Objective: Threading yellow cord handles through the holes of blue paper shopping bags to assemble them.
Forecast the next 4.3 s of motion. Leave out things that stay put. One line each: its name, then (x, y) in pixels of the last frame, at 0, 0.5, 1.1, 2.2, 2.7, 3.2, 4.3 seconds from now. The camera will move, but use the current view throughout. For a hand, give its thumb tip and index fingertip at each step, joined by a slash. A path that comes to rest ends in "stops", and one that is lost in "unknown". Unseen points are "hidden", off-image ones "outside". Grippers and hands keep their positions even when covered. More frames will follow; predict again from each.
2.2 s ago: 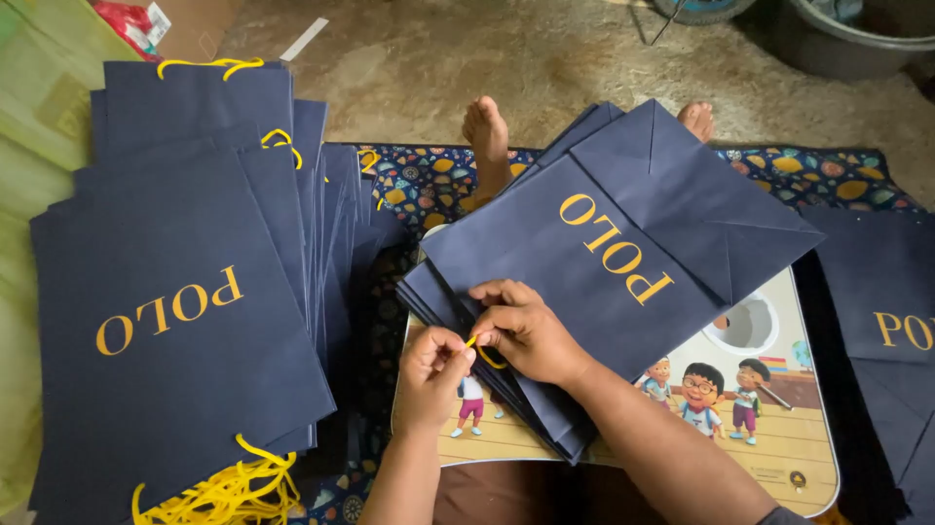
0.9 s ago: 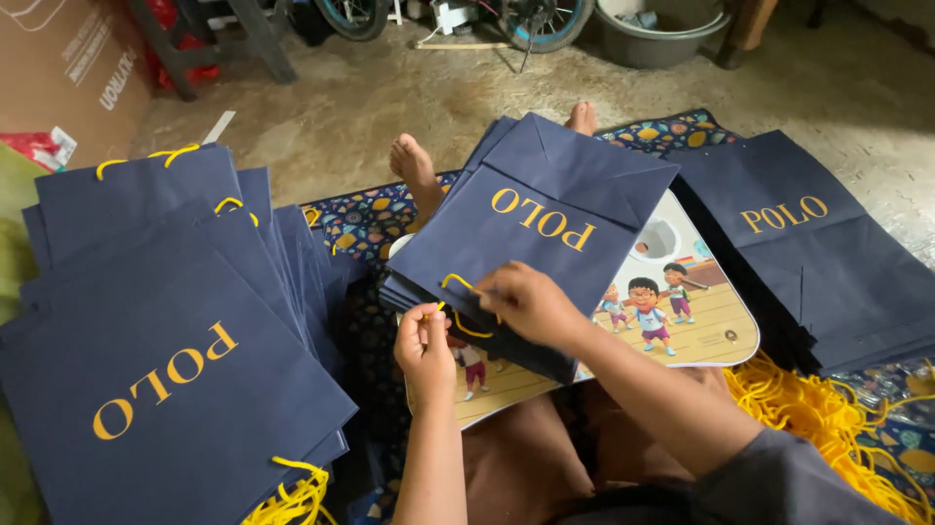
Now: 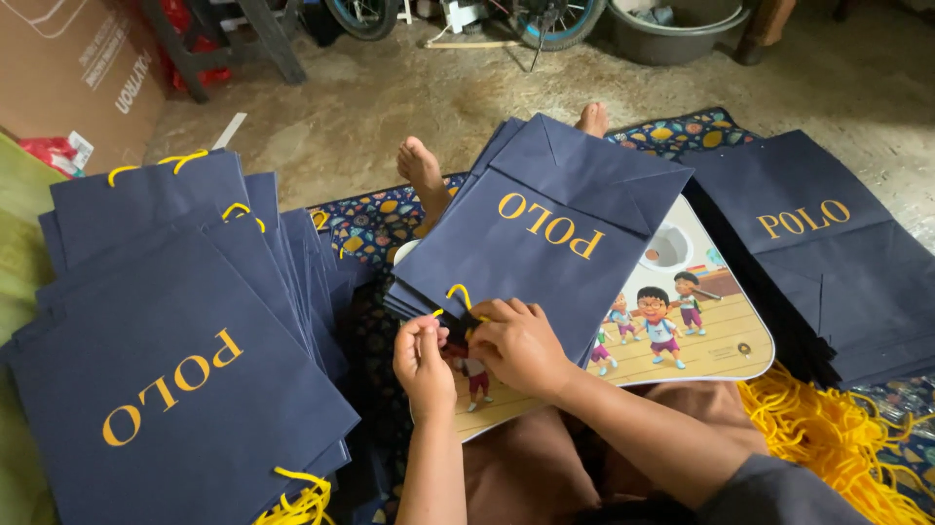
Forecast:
yellow cord handle: (459, 299) (464, 312) (461, 311) (456, 308) (458, 309) (455, 311) (497, 280)
left hand: (430, 327)/(434, 323) (469, 337)/(472, 322) (477, 340)/(459, 317) (457, 327)/(452, 315) (466, 333)/(460, 318) (455, 332)/(452, 321) (505, 340)/(504, 318)
right hand: (473, 354)/(481, 348) (480, 306)/(482, 323) (481, 307)/(481, 314) (474, 325)/(472, 321) (472, 325)/(469, 318) (469, 332)/(464, 318) (498, 265)/(492, 270)

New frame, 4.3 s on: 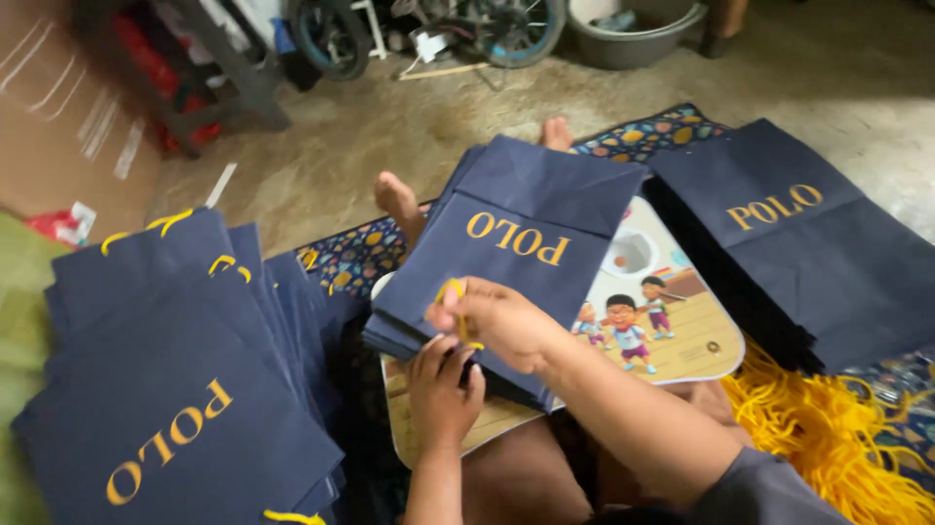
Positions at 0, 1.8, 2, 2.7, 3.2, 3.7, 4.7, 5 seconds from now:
navy POLO paper bag: (511, 251) (529, 261) (529, 261) (529, 261) (529, 261) (529, 261) (500, 277) (493, 280)
yellow cord handle: (457, 314) hidden hidden hidden (393, 385) stops
yellow cord handle: hidden hidden hidden (749, 390) (730, 394) (610, 443) (468, 441) (469, 446)
small metal pin: hidden hidden hidden hidden hidden (704, 290) (510, 347) (500, 372)
right hand: (451, 301)/(446, 307) (727, 338)/(721, 324) (702, 369)/(709, 362) (757, 398)/(754, 392) (779, 460)/(770, 457) (741, 314)/(731, 302) (519, 349)/(516, 349) (511, 368)/(508, 365)

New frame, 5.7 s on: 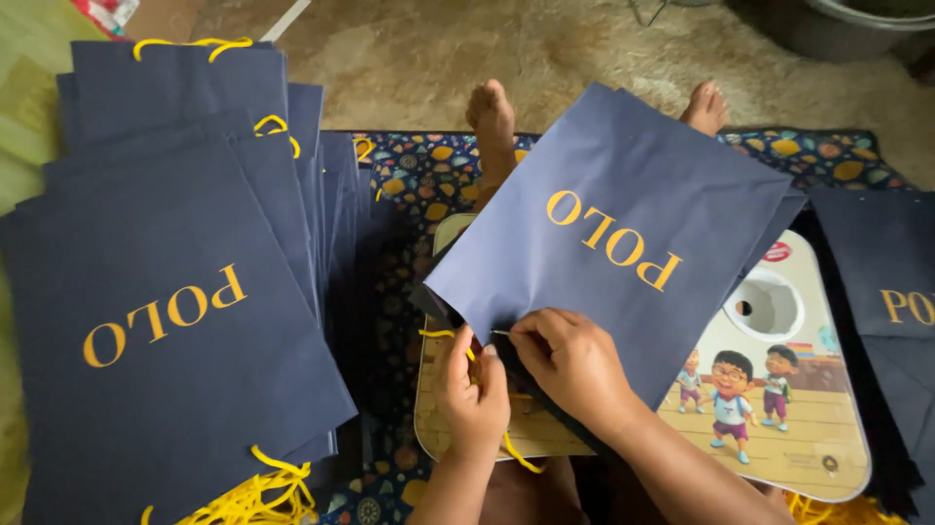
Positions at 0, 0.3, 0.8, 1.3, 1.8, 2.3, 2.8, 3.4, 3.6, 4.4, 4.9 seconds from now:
navy POLO paper bag: (605, 260) (610, 264) (614, 260) (611, 252) (612, 259) (623, 261) (607, 256) (624, 261) (624, 259) (614, 263) (639, 266)
yellow cord handle: (437, 334) (437, 334) (437, 334) (437, 334) (437, 334) (437, 334) (437, 334) (437, 334) (437, 334) (437, 334) (478, 336)
yellow cord handle: (507, 442) (510, 440) (519, 446) (525, 446) (525, 444) (528, 443) (519, 434) (544, 442) (545, 446) (543, 442) (542, 431)
small metal pin: (503, 332) (501, 330) hidden hidden hidden hidden (599, 354) (588, 390) (588, 391) hidden hidden
left hand: (489, 348)/(473, 325) (491, 350)/(475, 324) (498, 349)/(483, 327) (497, 344)/(487, 326) (496, 343)/(481, 324) (494, 339)/(481, 321) (500, 343)/(474, 315) (550, 373)/(536, 356) (553, 374)/(532, 343) (554, 378)/(536, 339) (553, 369)/(530, 334)
right hand: (524, 339)/(523, 334) (520, 339)/(521, 334) (512, 338)/(528, 343) (507, 337)/(515, 332) (508, 327)/(504, 338) (524, 329)/(529, 339) (609, 374)/(607, 368) (604, 406)/(604, 399) (600, 407)/(605, 402) (579, 380)/(588, 382) (587, 404)/(581, 400)

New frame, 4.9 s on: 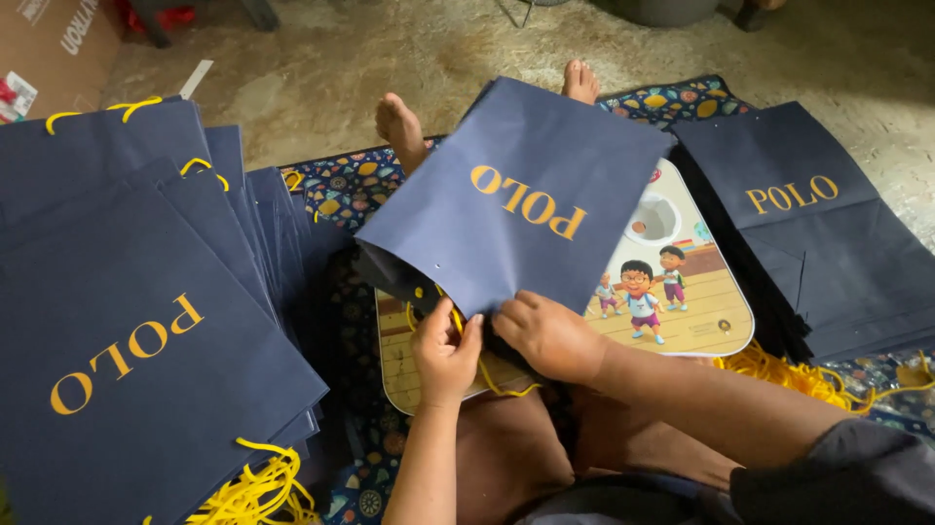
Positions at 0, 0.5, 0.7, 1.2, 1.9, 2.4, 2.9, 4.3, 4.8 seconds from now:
navy POLO paper bag: (519, 211) (541, 214) (532, 212) (535, 217) (550, 238) (524, 226) (525, 229) (503, 226) (503, 226)
yellow cord handle: (412, 308) (411, 292) (403, 289) (409, 294) (402, 300) (390, 306) (393, 307) (401, 328) (401, 328)
yellow cord handle: (484, 373) (478, 370) (475, 366) (475, 372) (428, 328) (413, 327) (418, 331) (511, 399) (545, 370)
left hand: (482, 321)/(455, 295) (459, 316)/(431, 290) (454, 316)/(421, 289) (452, 317)/(420, 291) (442, 317)/(414, 293) (428, 319)/(399, 300) (430, 322)/(403, 303) (483, 424)/(449, 397) (492, 417)/(427, 376)
right hand: (503, 330)/(502, 332) (479, 310)/(489, 312) (476, 325)/(479, 325) (475, 313)/(484, 317) (476, 323)/(481, 328) (478, 333)/(487, 338) (475, 333)/(478, 335) (559, 407)/(546, 398) (550, 358)/(534, 354)

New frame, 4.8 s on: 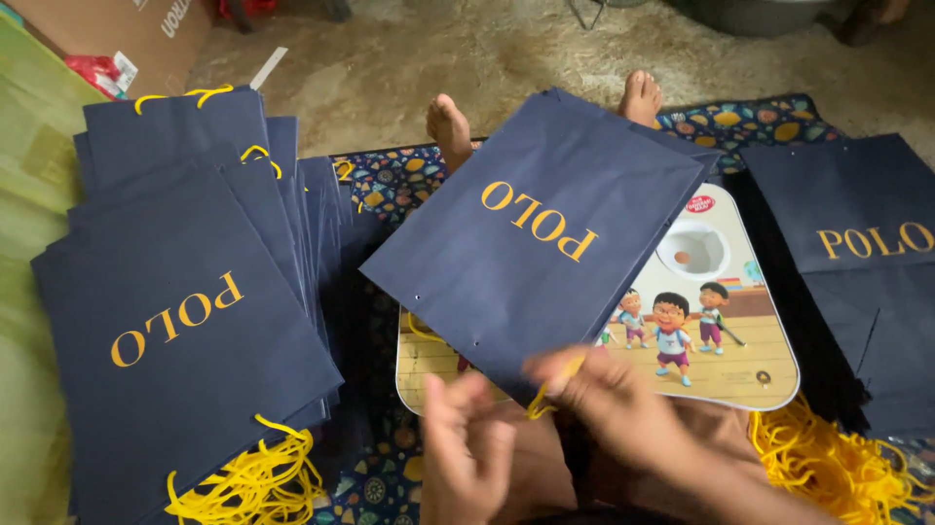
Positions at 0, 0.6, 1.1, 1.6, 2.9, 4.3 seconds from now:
yellow cord handle: (552, 388) (567, 221) (549, 249) (550, 248) (557, 243) (507, 279)
left hand: (493, 424)/(434, 373) (416, 313)/(409, 297) (431, 306)/(418, 288) (430, 305)/(429, 293) (435, 313)/(431, 297) (438, 338)/(431, 329)
right hand: (559, 377)/(543, 370) (465, 221)/(466, 220) (452, 292)/(445, 288) (449, 289)/(453, 292) (442, 293)/(443, 292) (577, 219)/(577, 213)

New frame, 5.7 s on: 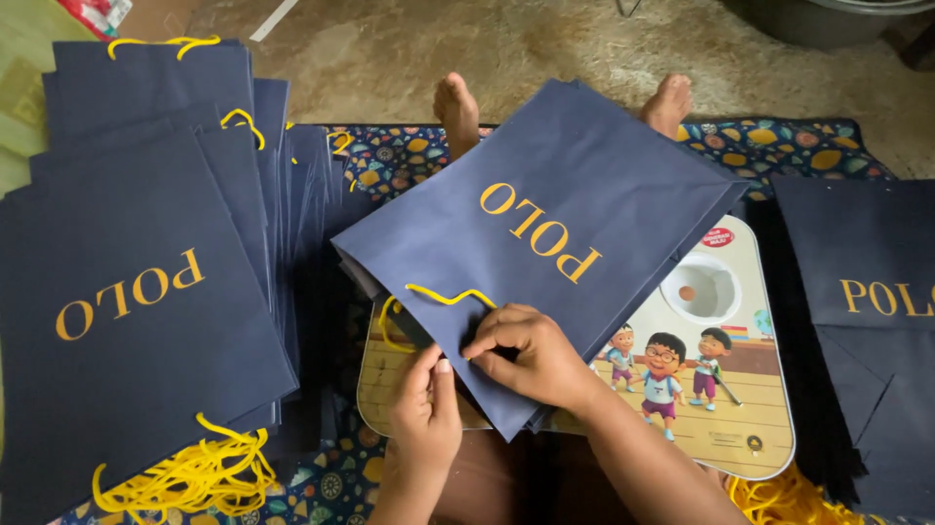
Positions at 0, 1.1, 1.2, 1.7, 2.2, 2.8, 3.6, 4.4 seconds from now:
navy POLO paper bag: (533, 251) (540, 248) (543, 252) (532, 252) (534, 250) (533, 252) (514, 256) (513, 266)
yellow cord handle: (390, 327) (390, 327) (390, 327) (390, 327) (390, 327) (390, 327) (422, 353) (407, 359)
yellow cord handle: (460, 298) (474, 296) (479, 299) (464, 294) (476, 295) (475, 290) (499, 295) (486, 312)
left hand: (448, 367)/(443, 344) (464, 372)/(466, 349) (467, 375)/(469, 348) (460, 371)/(458, 345) (466, 371)/(472, 345) (471, 371)/(476, 344) (492, 385)/(507, 349) (483, 382)/(482, 371)
right hand: (480, 363)/(469, 357) (482, 363)/(488, 356) (477, 364)/(488, 368) (479, 356)/(501, 345) (486, 361)/(495, 348) (490, 360)/(497, 335) (513, 382)/(520, 336) (507, 389)/(511, 365)

